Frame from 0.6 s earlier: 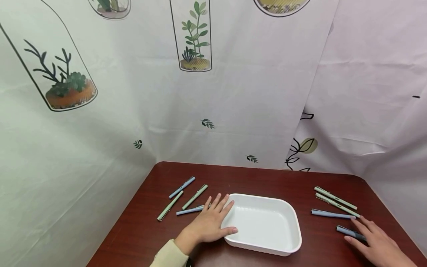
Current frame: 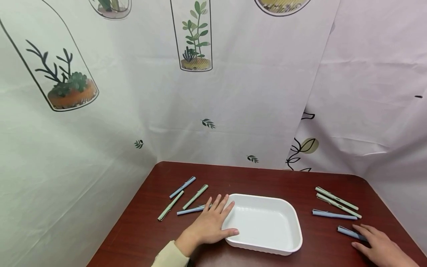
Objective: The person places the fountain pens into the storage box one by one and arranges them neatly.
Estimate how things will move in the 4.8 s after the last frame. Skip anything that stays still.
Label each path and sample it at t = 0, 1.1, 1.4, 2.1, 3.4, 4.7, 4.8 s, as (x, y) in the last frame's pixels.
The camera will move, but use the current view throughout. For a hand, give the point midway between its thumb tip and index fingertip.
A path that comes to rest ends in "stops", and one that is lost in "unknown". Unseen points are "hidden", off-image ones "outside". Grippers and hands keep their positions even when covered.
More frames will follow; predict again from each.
light blue fountain pen: (362, 237) (355, 235) (351, 233) (339, 224) (307, 212) (281, 210) (280, 211)
right hand: (355, 243) (352, 237) (349, 234) (334, 222) (304, 209) (279, 209) (277, 210)

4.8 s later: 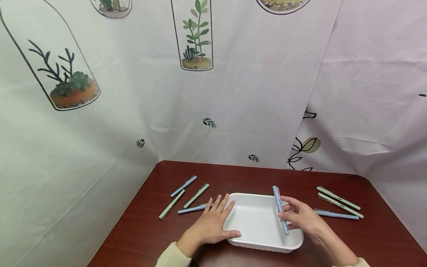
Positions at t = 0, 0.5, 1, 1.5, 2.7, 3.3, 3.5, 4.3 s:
light blue fountain pen: (281, 211) (274, 212) (266, 215) (259, 218) (246, 222) (239, 223) (238, 221) (237, 219)
right hand: (278, 210) (271, 212) (263, 214) (256, 217) (242, 224) (236, 226) (235, 226) (238, 225)

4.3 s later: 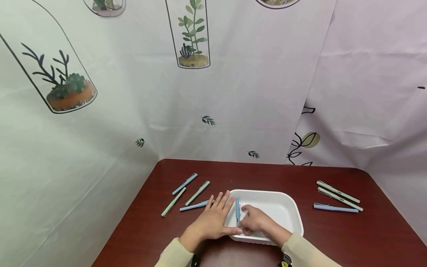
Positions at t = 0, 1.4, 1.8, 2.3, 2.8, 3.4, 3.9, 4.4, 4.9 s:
light blue fountain pen: (336, 208) (336, 208) (336, 208) (336, 208) (336, 208) (335, 209) (333, 211) (329, 210) (322, 209)
right hand: (239, 221) (288, 207) (307, 203) (324, 208) (327, 208) (327, 209) (329, 212) (326, 212) (317, 205)

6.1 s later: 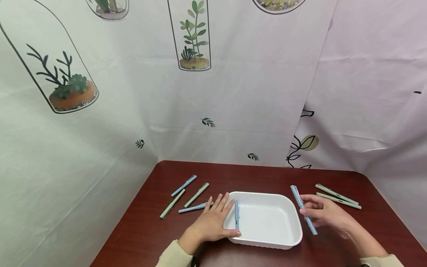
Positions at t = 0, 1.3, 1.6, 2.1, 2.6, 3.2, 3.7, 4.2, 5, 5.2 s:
light blue fountain pen: (304, 210) (281, 211) (277, 211) (271, 212) (265, 215) (258, 216) (253, 217) (248, 219) (244, 220) (244, 219)
right hand: (299, 207) (277, 208) (273, 209) (267, 211) (263, 213) (255, 216) (249, 218) (244, 220) (240, 222) (240, 222)

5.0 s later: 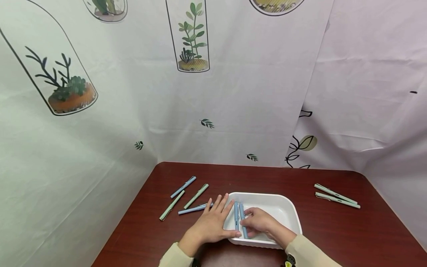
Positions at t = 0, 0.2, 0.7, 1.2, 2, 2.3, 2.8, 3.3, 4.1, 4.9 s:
right hand: (240, 223) (240, 223) (240, 224) (244, 222) (272, 205) (284, 200) (304, 198) (322, 201) (328, 203) (327, 204)

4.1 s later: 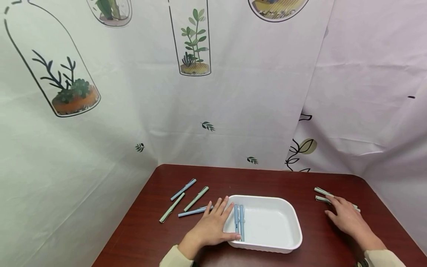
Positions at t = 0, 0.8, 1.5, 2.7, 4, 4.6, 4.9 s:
light green fountain pen: (337, 205) (337, 205) (333, 208) (312, 207) (280, 212) (272, 215) (268, 217)
right hand: (328, 206) (327, 207) (329, 204) (305, 201) (277, 205) (268, 209) (263, 211)

